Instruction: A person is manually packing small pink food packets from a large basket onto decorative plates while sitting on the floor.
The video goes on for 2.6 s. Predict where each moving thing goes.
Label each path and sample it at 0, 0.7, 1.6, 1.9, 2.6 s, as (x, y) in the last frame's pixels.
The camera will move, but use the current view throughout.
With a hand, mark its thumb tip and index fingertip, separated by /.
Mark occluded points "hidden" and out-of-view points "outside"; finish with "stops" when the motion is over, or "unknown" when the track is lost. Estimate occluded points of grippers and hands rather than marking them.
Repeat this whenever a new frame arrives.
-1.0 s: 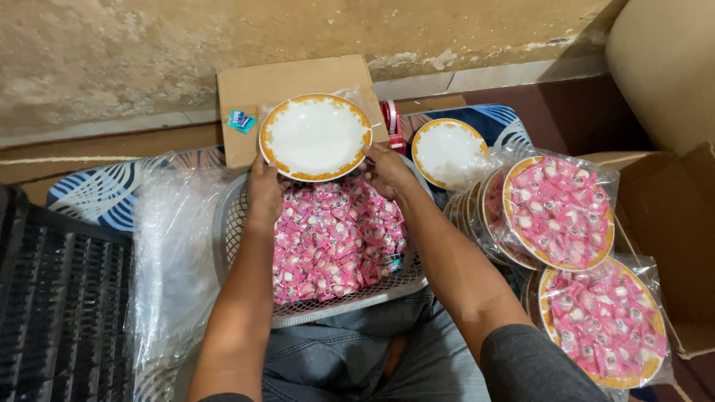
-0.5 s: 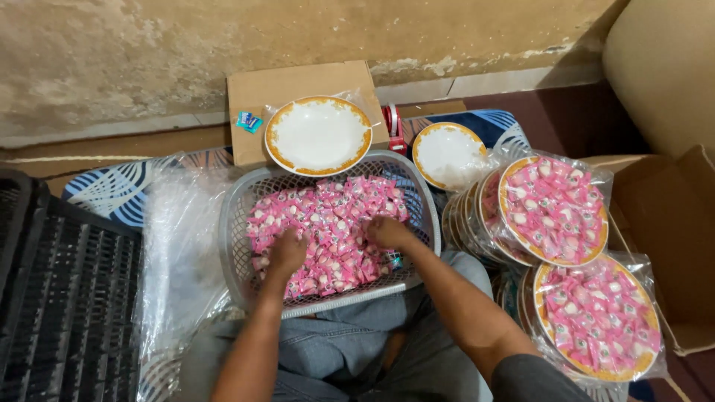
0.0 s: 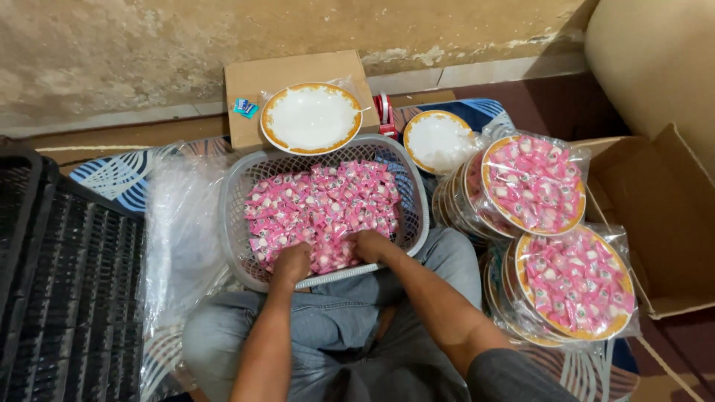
handful of pink packets: hidden (309, 250) hidden hidden (282, 174)
handful of pink packets: hidden (362, 228) (362, 225) (360, 225) (354, 173)
left hand: (308, 257)/(312, 252) (314, 257)/(312, 247) (308, 266)/(313, 257) (304, 250)/(298, 242) (296, 173)/(284, 168)
right hand: (353, 252)/(344, 244) (358, 229)/(352, 226) (359, 230)/(353, 213) (359, 232)/(355, 214) (357, 175)/(353, 168)

